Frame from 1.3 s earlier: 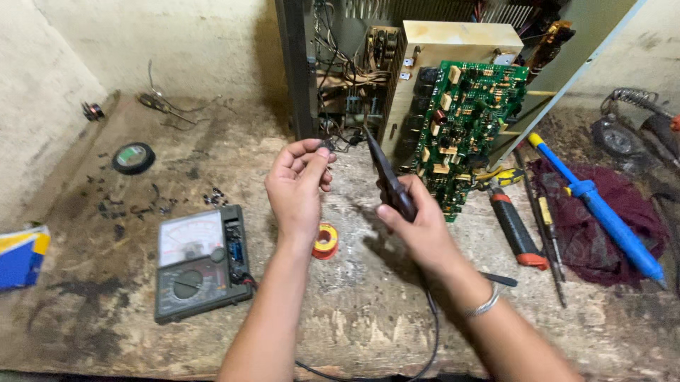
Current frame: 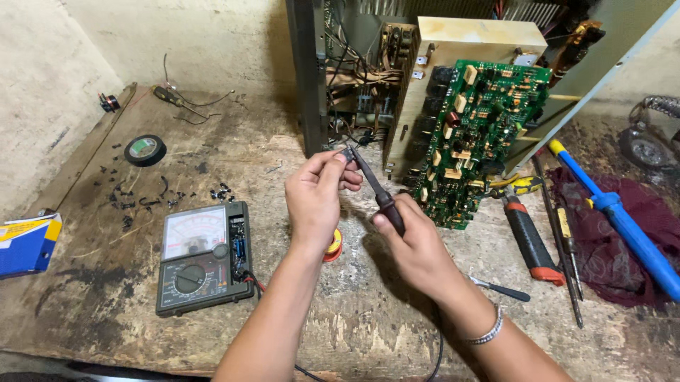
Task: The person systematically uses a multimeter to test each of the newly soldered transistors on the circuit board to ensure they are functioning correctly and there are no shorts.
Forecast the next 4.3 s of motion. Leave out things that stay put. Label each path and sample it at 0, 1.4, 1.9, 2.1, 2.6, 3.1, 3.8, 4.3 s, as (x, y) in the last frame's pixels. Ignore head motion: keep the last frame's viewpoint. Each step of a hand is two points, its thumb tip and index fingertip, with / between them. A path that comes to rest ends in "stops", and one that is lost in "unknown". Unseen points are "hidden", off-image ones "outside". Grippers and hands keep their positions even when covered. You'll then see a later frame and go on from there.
small black transistor: (346, 155) (354, 159) (311, 149) (334, 153) (393, 189) (421, 195) stops
dark-handled needle-nose pliers: (380, 194) (384, 199) (385, 226) (363, 225) stops
black and orange utility knife: (529, 240) (529, 240) (529, 240) (529, 240) (589, 198) (456, 213) (451, 218) (455, 212)
left hand: (340, 158)/(348, 153) (346, 161)/(353, 158) (309, 154)/(311, 158) (336, 160)/(326, 150) (385, 180)/(385, 171) (418, 200)/(417, 190) (415, 207)/(415, 201) (415, 205)/(415, 199)
right hand: (376, 219)/(383, 226) (379, 220)/(380, 225) (375, 240)/(392, 244) (449, 214)/(446, 215) (571, 199)/(577, 184) (438, 213)/(438, 193) (431, 220)/(431, 209) (437, 211)/(437, 199)

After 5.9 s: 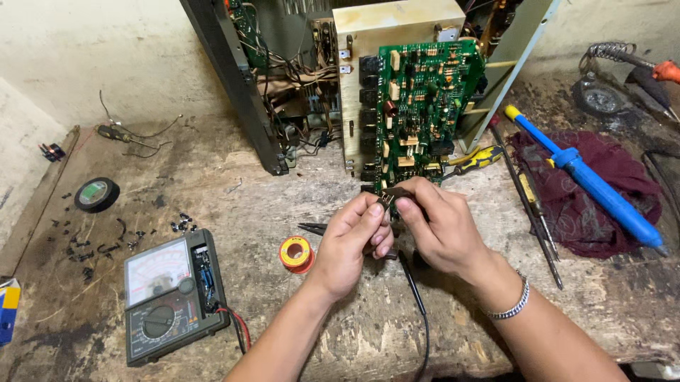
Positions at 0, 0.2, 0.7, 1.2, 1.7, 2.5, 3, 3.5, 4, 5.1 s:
small black transistor: (384, 203) (385, 201) (386, 201) (385, 200) (386, 202) (378, 200) (384, 209) (368, 206) (372, 207) (385, 219)
black and orange utility knife: (407, 196) (407, 192) (405, 191) (403, 191) (405, 192) (408, 196) (411, 199) (423, 201) (439, 204) (452, 199)
left hand: (378, 204)/(386, 219) (378, 203)/(386, 218) (379, 205)/(387, 221) (379, 205)/(385, 222) (380, 207)/(385, 222) (375, 206)/(381, 219) (387, 219)/(391, 235) (362, 203)/(370, 223) (368, 203)/(374, 220) (383, 225)/(385, 241)
right hand: (403, 198)/(391, 196) (406, 195)/(394, 194) (405, 196)/(394, 198) (402, 199)/(396, 211) (402, 202)/(396, 217) (403, 198)/(387, 196) (407, 194)/(402, 191) (414, 209)/(398, 191) (396, 214)/(383, 184) (424, 219)/(403, 182)

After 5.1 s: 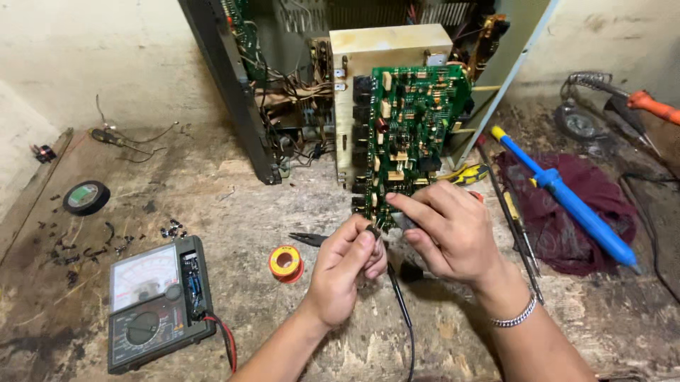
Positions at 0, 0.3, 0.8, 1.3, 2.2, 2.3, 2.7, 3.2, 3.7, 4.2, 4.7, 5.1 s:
small black transistor: (373, 230) (375, 230) (374, 230) (389, 249) (377, 229) (387, 244) (379, 227) (373, 219) (366, 214) (371, 221) (380, 220) (363, 217)
black and orange utility knife: (436, 212) (425, 214) (420, 216) (453, 199) (408, 218) (434, 192) (413, 223) (410, 224) (404, 221) (423, 218) (410, 220) (426, 218)
left hand: (371, 236)/(372, 252) (371, 237)/(374, 251) (372, 235)/(370, 251) (390, 260)/(395, 273) (381, 240)/(385, 248) (384, 248)/(390, 255) (380, 233)/(385, 229) (373, 225)/(379, 202) (367, 222)/(368, 199) (368, 221)/(380, 229) (377, 227)/(382, 218) (369, 219)/(377, 218)
right hand: (410, 231)/(390, 195) (400, 238)/(380, 200) (397, 241)/(376, 206) (434, 212)/(418, 173) (398, 223)/(393, 211) (418, 199)/(412, 190) (407, 229)/(397, 206) (391, 229)/(389, 209) (389, 227)/(384, 209) (390, 232)/(381, 211) (400, 230)/(389, 211) (383, 226)/(380, 206)

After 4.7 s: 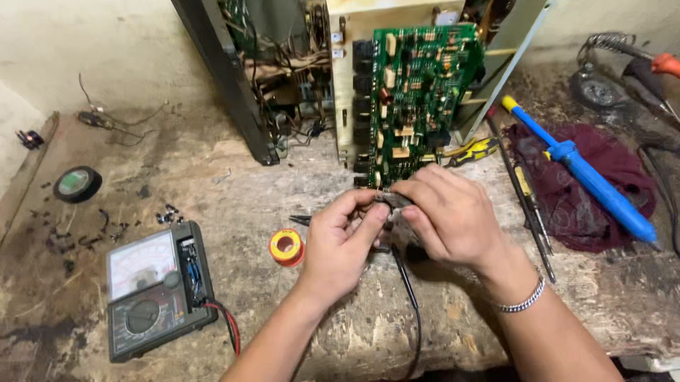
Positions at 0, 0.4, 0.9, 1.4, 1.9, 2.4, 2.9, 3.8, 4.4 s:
small black transistor: (381, 202) (363, 199) (371, 198) (380, 213) (371, 206) (374, 205) (374, 203) (396, 228) (378, 198)
black and orange utility knife: (414, 202) (431, 199) (436, 198) (449, 176) (435, 200) (420, 196) (410, 208) (459, 169) (422, 202)
left hand: (378, 210)/(383, 199) (370, 201)/(379, 199) (375, 204)/(381, 203) (387, 216)/(390, 215) (374, 207)/(380, 206) (372, 209)/(385, 213) (367, 203)/(385, 213) (393, 226)/(401, 243) (381, 203)/(374, 192)
right hand: (403, 212)/(392, 192) (385, 208)/(381, 186) (394, 208)/(389, 186) (424, 181)/(418, 158) (389, 214)/(387, 194) (411, 196)/(391, 189) (405, 210)/(385, 199) (439, 181)/(432, 166) (409, 207)/(397, 189)

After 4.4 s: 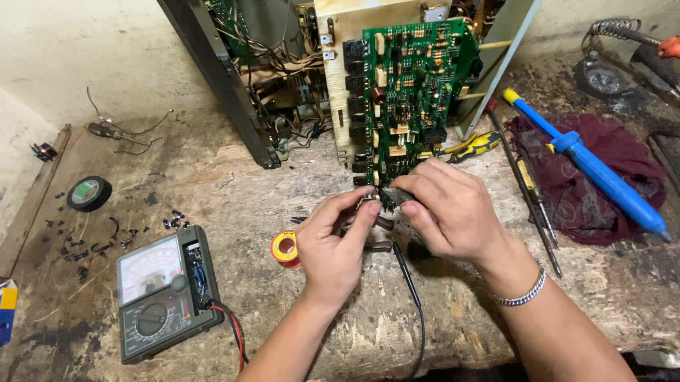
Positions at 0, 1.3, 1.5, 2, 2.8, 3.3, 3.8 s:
black and orange utility knife: (416, 199) (431, 172) (417, 188) (422, 202) (405, 203) (419, 200) (416, 204)
left hand: (376, 202)/(369, 192) (366, 217)/(367, 215) (363, 218)/(369, 214) (376, 213)/(375, 200) (361, 198)/(368, 194) (366, 200)/(365, 194) (356, 201)/(360, 195)
right hand: (402, 205)/(392, 188) (414, 182)/(410, 160) (420, 192)/(399, 178) (385, 207)/(385, 202) (396, 206)/(378, 189) (383, 207)/(376, 190) (379, 209)/(372, 193)

